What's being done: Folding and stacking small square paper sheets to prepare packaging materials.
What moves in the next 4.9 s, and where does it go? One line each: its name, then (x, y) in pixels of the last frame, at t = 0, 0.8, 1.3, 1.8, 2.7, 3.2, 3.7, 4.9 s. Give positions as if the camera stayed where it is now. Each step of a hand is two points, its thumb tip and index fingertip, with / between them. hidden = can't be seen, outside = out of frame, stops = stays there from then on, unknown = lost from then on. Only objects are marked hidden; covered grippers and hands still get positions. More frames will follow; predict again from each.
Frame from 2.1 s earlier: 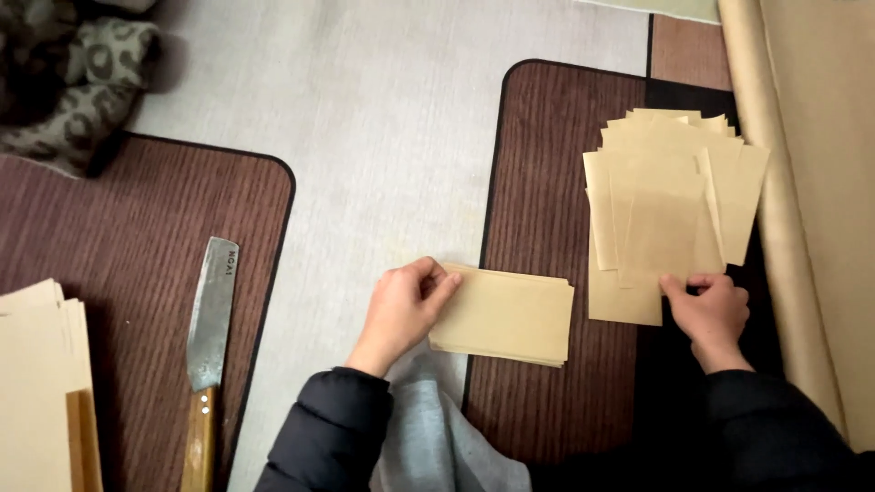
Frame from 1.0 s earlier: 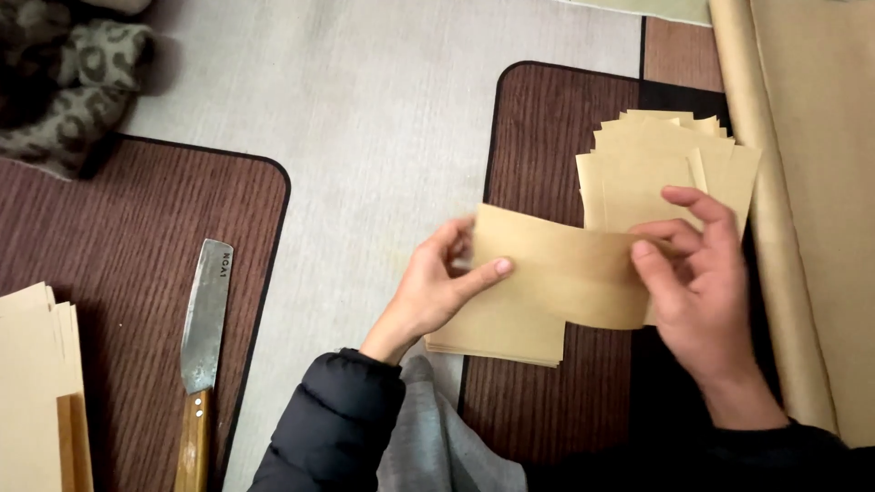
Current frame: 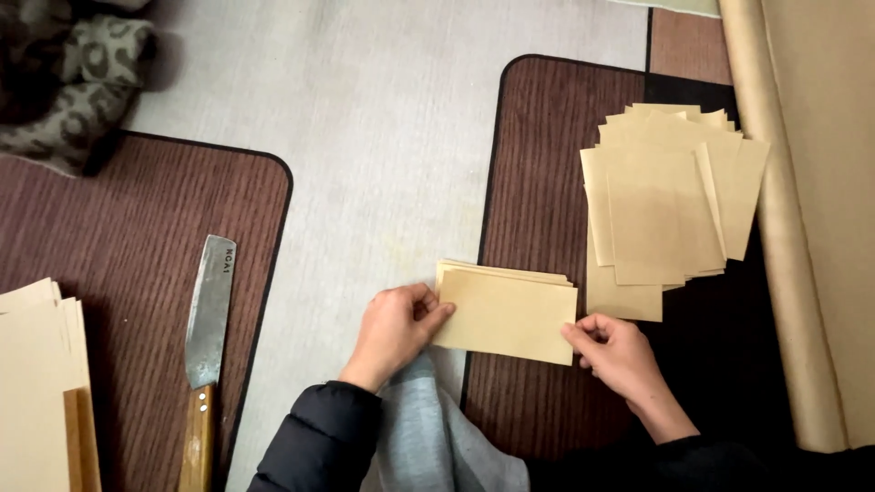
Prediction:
tan paper sheet: (648, 216) (648, 216) (648, 216) (671, 227) (518, 292) (501, 313) (501, 316) (507, 319)
left hand: (446, 314)/(432, 319) (445, 312)/(424, 318) (434, 284)/(427, 300) (443, 286)/(439, 294) (459, 273)/(455, 269) (440, 299)/(430, 312) (443, 309)/(427, 318) (462, 352)/(516, 263)
right hand: (567, 333)/(571, 344) (558, 329)/(570, 345) (654, 271)/(691, 265) (673, 274)/(699, 269) (577, 292)/(570, 251) (568, 308)/(569, 317) (567, 310)/(571, 323) (532, 366)/(524, 273)

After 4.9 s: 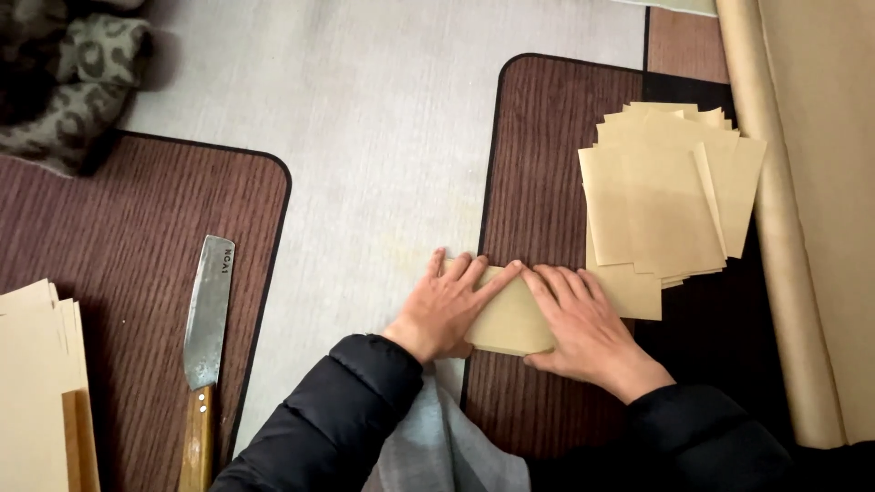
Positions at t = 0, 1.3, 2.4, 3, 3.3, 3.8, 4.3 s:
left hand: (462, 346)/(515, 258) (476, 332)/(466, 236) (442, 284)/(405, 243) (452, 306)/(422, 263) (451, 307)/(422, 262) (456, 269)/(433, 219) (473, 273)/(475, 235)
right hand: (532, 360)/(523, 268) (545, 327)/(583, 260) (590, 305)/(603, 282) (600, 287)/(584, 298) (598, 289)/(583, 299) (644, 280)/(679, 245) (700, 265)/(698, 262)

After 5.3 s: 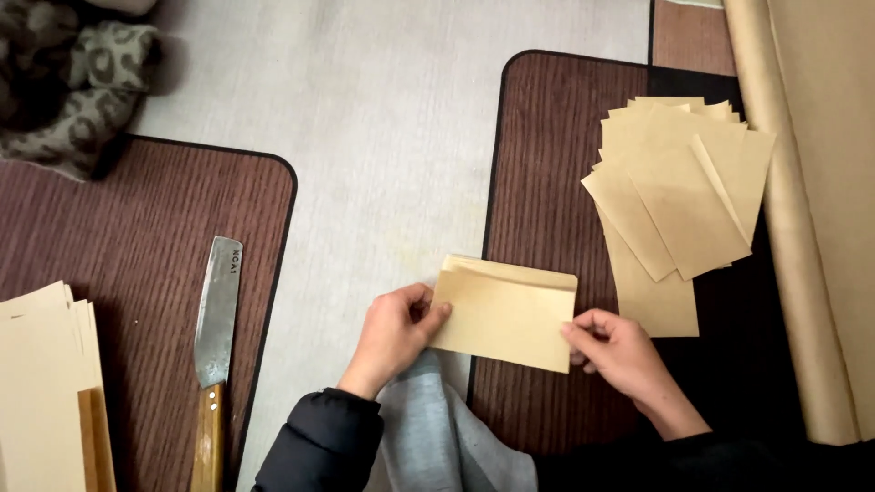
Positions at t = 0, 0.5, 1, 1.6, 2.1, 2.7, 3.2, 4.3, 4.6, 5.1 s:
tan paper sheet: (688, 210) (688, 210) (688, 210) (688, 210) (679, 223) (586, 247) (557, 290) (550, 334) (550, 308) (530, 298)
left hand: (440, 311)/(432, 321) (453, 301)/(438, 309) (453, 303)/(435, 313) (442, 274)/(428, 299) (456, 277)/(453, 288) (495, 239)/(546, 243) (504, 274)/(523, 253) (478, 294)/(499, 290) (480, 290)/(483, 253) (465, 289)/(454, 314)
right hand: (568, 333)/(564, 343) (573, 323)/(577, 334) (571, 323)/(577, 332) (663, 279)/(701, 260) (684, 283)/(694, 267) (666, 290)/(644, 271) (683, 275)/(639, 236) (617, 306)/(585, 298) (622, 294)/(594, 273) (593, 310)/(591, 333)

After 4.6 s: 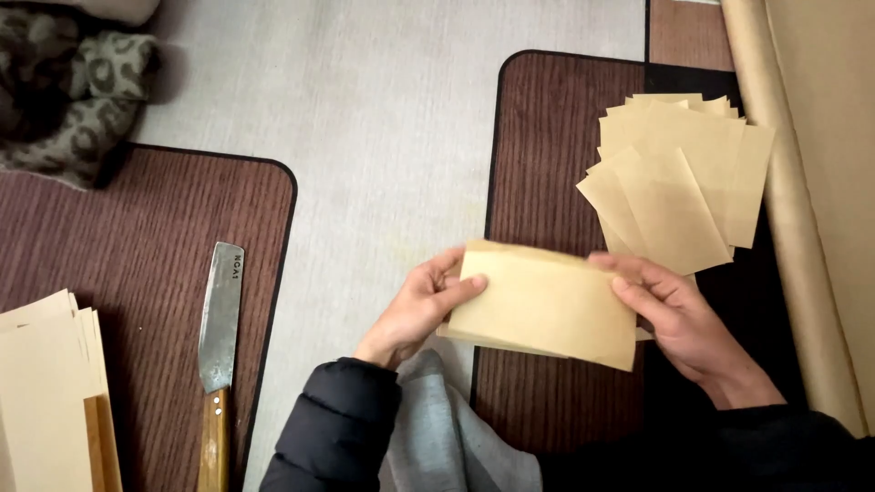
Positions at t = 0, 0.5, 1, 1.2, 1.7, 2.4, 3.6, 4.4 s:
tan paper sheet: (544, 303) (525, 293) (511, 310) (511, 309) (512, 314) (503, 295) stops
tan paper sheet: (673, 210) (673, 210) (673, 210) (673, 210) (673, 210) (660, 217) (551, 329) (536, 360)
left hand: (477, 286)/(480, 249) (462, 285)/(452, 310) (455, 306)/(440, 316) (454, 303)/(439, 313) (458, 304)/(435, 315) (451, 275)/(439, 299) (514, 311)/(511, 320) (516, 317)/(522, 328)
right hand: (619, 288)/(591, 267) (591, 305)/(589, 327) (579, 331)/(579, 352) (576, 329)/(576, 352) (571, 329)/(580, 357) (647, 278)/(676, 243) (591, 281)/(599, 225) (580, 317)/(555, 313)

